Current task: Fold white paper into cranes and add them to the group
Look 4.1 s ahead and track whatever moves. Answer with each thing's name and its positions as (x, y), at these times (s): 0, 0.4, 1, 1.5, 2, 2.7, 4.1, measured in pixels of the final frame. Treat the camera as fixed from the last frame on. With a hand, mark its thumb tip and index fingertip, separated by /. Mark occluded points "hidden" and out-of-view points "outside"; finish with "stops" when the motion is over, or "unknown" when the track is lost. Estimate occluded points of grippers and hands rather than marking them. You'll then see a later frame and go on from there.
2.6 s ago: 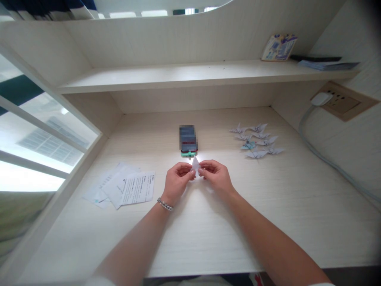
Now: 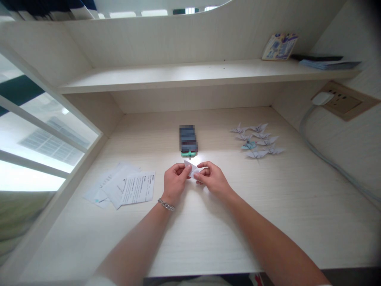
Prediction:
left hand: (191, 168)/(190, 167) (192, 168)/(191, 167) (197, 173)/(195, 168) (196, 173)/(193, 167) (196, 172)/(192, 166) (195, 172)/(193, 166) (182, 162)/(180, 164)
right hand: (195, 175)/(198, 169) (194, 174)/(197, 178) (198, 171)/(198, 174) (198, 170)/(198, 173) (198, 170)/(199, 173) (195, 173)/(196, 177) (194, 179)/(194, 171)

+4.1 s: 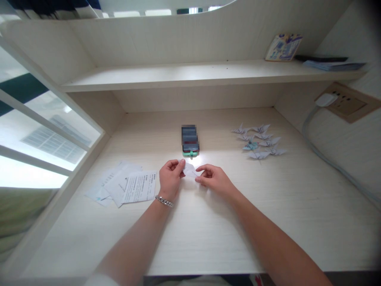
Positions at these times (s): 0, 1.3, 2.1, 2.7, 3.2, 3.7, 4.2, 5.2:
partly folded white paper: (190, 170) (198, 169) stops
left hand: (184, 162)/(182, 163) (196, 172)/(193, 167) (194, 175)/(198, 171) (197, 173)/(192, 168) (198, 173)/(192, 167) (197, 171)/(193, 165) (195, 170)/(189, 161) (195, 170)/(195, 169)
right hand: (196, 179)/(196, 171) (203, 169)/(204, 165) (202, 173)/(202, 172) (200, 173)/(206, 171) (199, 172)/(205, 168) (198, 175)/(201, 168) (198, 177)/(199, 166) (203, 169)/(202, 168)

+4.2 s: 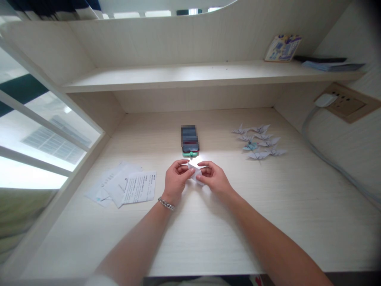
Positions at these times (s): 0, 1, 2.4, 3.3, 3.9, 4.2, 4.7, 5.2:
left hand: (195, 170)/(189, 161) (195, 171)/(194, 169) (196, 173)/(197, 173) (195, 173)/(195, 169) (197, 174)/(197, 170) stops
right hand: (197, 177)/(199, 166) (203, 169)/(202, 168) (199, 175)/(198, 172) stops

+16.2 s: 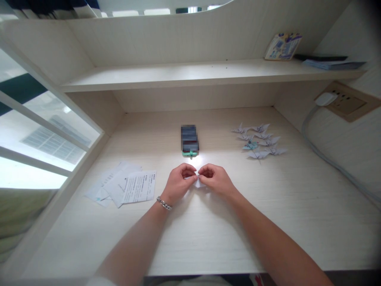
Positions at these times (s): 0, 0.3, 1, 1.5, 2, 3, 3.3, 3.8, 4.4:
right hand: (202, 177)/(199, 174) (204, 176)/(200, 171) (204, 176)/(204, 172) (209, 175)/(204, 170) (209, 167)/(205, 164) (200, 172)/(197, 171) (201, 175)/(198, 173) stops

